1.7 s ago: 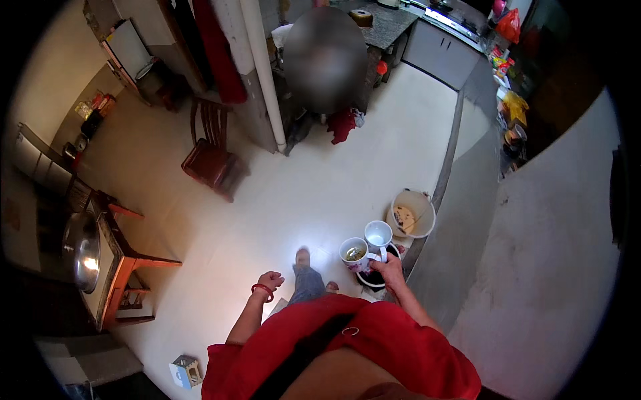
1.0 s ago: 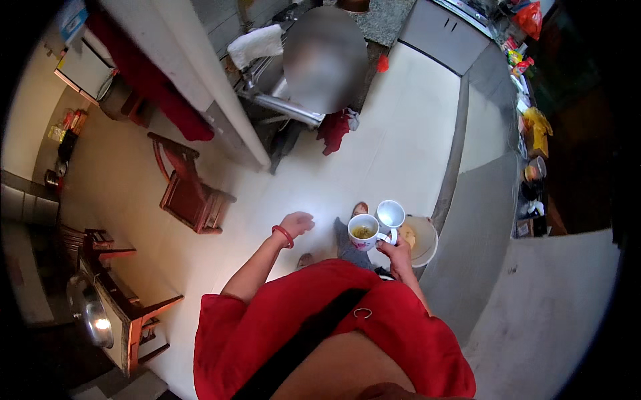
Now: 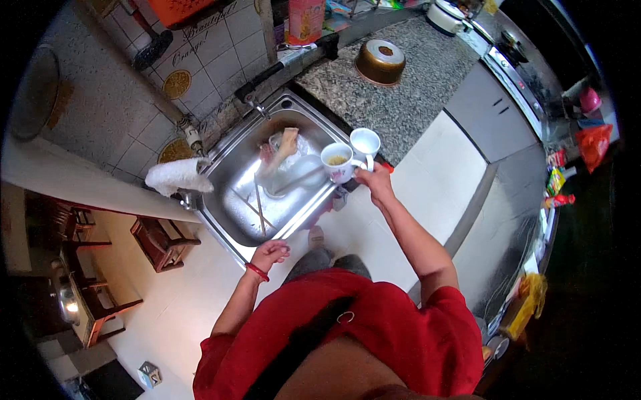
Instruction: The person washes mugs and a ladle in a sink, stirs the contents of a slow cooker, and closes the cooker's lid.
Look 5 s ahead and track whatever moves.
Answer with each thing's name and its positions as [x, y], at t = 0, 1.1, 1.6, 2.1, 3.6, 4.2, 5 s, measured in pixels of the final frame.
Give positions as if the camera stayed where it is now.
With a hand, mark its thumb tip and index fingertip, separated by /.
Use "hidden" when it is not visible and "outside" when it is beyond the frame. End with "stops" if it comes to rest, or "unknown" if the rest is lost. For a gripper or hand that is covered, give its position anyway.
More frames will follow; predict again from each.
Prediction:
white floral mug: [339, 162] [325, 93] [327, 87] [313, 98] [293, 167] [289, 158] [285, 146]
white floral mug: [365, 144] [340, 77] [345, 76] stops
left hand: [284, 250]/[285, 243] [267, 135]/[253, 133] [271, 110]/[264, 111] [272, 106]/[262, 106] [274, 157]/[266, 156] [274, 94]/[259, 94] [290, 147]/[266, 142]
right hand: [358, 171]/[357, 166] [342, 97]/[341, 93] [345, 95]/[336, 87] [327, 103]/[320, 103] [281, 169]/[278, 173] [291, 156]/[285, 149] [281, 133]/[280, 138]

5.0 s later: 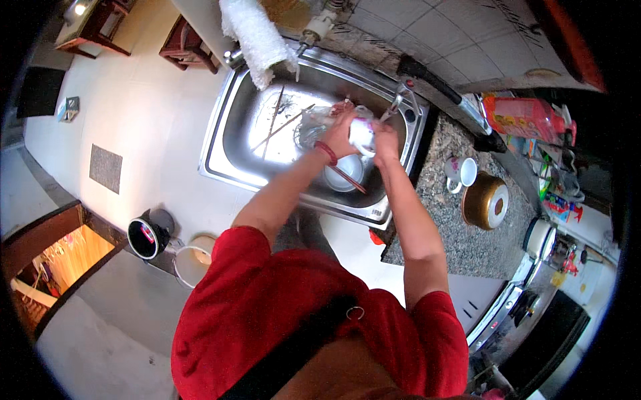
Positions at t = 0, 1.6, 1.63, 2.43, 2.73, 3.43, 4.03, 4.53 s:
white floral mug: [363, 135] [368, 124] [371, 126] [420, 196] [443, 218] stops
white floral mug: [461, 171] [461, 171] [461, 171] [459, 166] [460, 166] [366, 124] stops
left hand: [363, 142]/[358, 112] [359, 117]/[372, 126] [359, 118]/[371, 126] [402, 205]/[405, 181] [421, 223]/[435, 215] [398, 203]/[404, 189] [366, 107]/[371, 115] [362, 108]/[364, 113]
right hand: [375, 123]/[368, 122] [360, 123]/[383, 113] [362, 122]/[381, 115] [459, 167]/[465, 165] [453, 174]/[458, 174] [370, 124]/[373, 120] [360, 133]/[365, 132] [361, 137]/[366, 138]

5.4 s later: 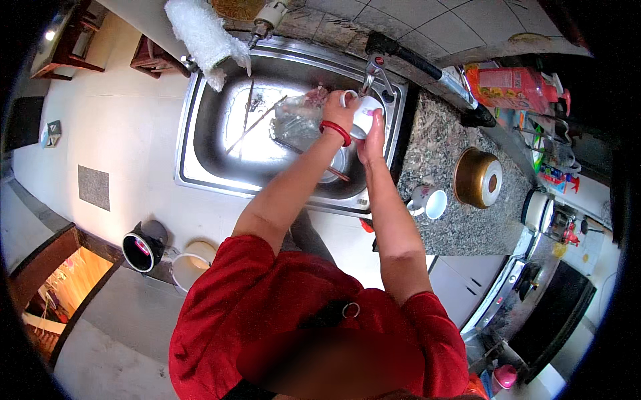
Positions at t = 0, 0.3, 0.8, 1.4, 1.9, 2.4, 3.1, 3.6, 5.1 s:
white floral mug: [429, 201] [429, 201] [429, 201] [429, 201] [429, 193] [364, 133] [316, 120] [238, 138] [26, 164]
white floral mug: [365, 116] [350, 121] [344, 106] [291, 122] [242, 124] [222, 128] [190, 303] [208, 319] [64, 240]
chrome faucet lever: [384, 74] [384, 74] [382, 77] [366, 65] [366, 65] [366, 65] hidden hidden hidden
left hand: [355, 97]/[345, 97] [362, 105]/[361, 111] [351, 107]/[349, 115] [303, 137]/[298, 137] [248, 156]/[246, 154] [236, 171]/[236, 166] [197, 295]/[199, 294] [209, 308]/[213, 308] [65, 242]/[68, 237]
right hand: [378, 112]/[369, 110] [365, 115]/[359, 113] [377, 106]/[382, 93] [366, 136]/[374, 120] [417, 202]/[426, 198] [380, 142]/[356, 135] [340, 116]/[315, 116] [252, 129]/[267, 130] [34, 156]/[32, 152]

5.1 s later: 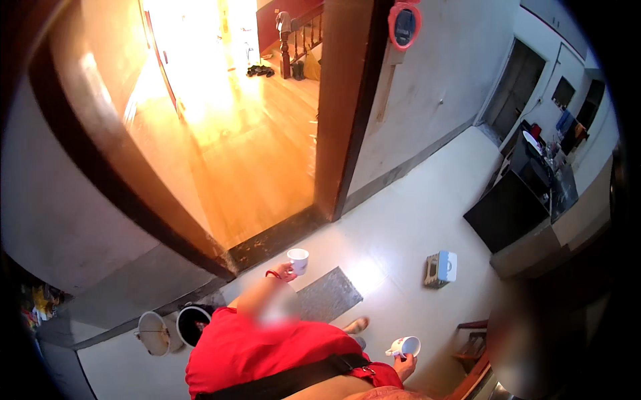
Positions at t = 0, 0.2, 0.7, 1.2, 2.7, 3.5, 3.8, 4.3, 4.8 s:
white floral mug: [406, 348] [431, 308] [462, 192] [490, 171] [527, 142] [540, 157] stops
white floral mug: [297, 261] [332, 243] [327, 233] [426, 143] [519, 126] [540, 153] stops
left hand: [293, 263]/[294, 268] [323, 245]/[324, 248] [317, 235]/[319, 238] [412, 150]/[412, 154] [513, 128]/[511, 129] [533, 154]/[533, 154] stops
right hand: [394, 361]/[401, 362] [422, 319]/[429, 318] [454, 211]/[459, 210] [483, 187]/[488, 187] [525, 150]/[524, 153] [537, 165]/[535, 164] [538, 165]/[535, 163] [532, 159]/[532, 160] [543, 165]/[542, 168]

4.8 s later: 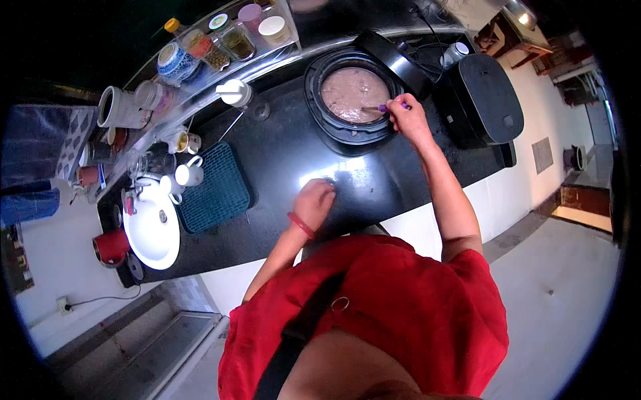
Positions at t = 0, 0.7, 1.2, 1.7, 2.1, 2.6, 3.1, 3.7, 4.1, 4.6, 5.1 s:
metal ladle with purple handle: [382, 108] [382, 128] [387, 130] [384, 140] [335, 128] [316, 127] [313, 126] [309, 126] [305, 126] [306, 133] [309, 132]
left hand: [329, 194]/[328, 190] [332, 216]/[330, 213] [344, 203]/[344, 199] [378, 148]/[384, 154] [344, 143]/[349, 142] [320, 144]/[329, 144] [318, 146]/[327, 144] [314, 147]/[323, 144] [312, 146]/[321, 145] [312, 153]/[321, 151] [315, 154]/[324, 153]
right hand: [388, 104]/[389, 103] [391, 162]/[390, 146] [389, 164]/[393, 146] [410, 162]/[397, 154] [363, 180]/[364, 158] [354, 153]/[364, 132] [353, 147]/[354, 136] [342, 146]/[343, 134] [353, 145]/[356, 136] [346, 135]/[360, 136] [358, 133]/[365, 138]

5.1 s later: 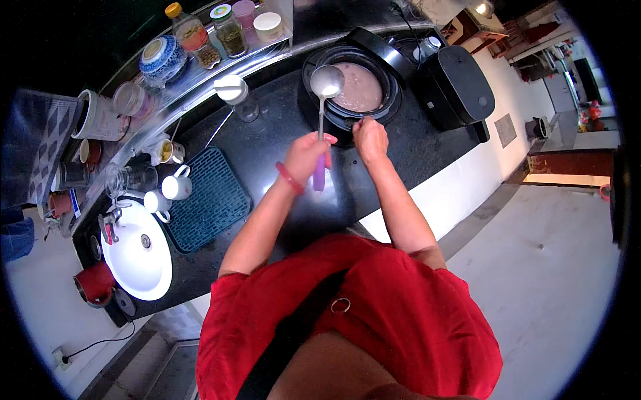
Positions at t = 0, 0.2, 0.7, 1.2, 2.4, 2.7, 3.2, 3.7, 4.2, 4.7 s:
metal ladle with purple handle: [322, 122] [324, 121] [337, 124] [318, 122] [320, 144] [324, 150] [315, 151] [291, 176] [307, 190] [319, 187]
black slow cooker lid: [383, 53] [383, 53] [383, 53] [383, 53] [383, 53] [383, 53] [383, 53] [375, 60] [378, 60] [386, 67]
left hand: [327, 144]/[334, 142] [329, 142]/[337, 142] [339, 143]/[348, 145] [322, 137]/[334, 136] [322, 162]/[331, 160] [328, 169]/[337, 169] [316, 173]/[329, 169] [299, 197]/[309, 188] [315, 210]/[323, 201] [326, 206]/[335, 200]
right hand: [357, 123]/[363, 127] [373, 120]/[372, 126] [377, 96]/[365, 91] [383, 124]/[378, 116] [355, 109]/[354, 104] [357, 105]/[354, 104] [387, 67]/[385, 62] [390, 52]/[381, 39] [401, 45]/[390, 33] [401, 62]/[395, 50]

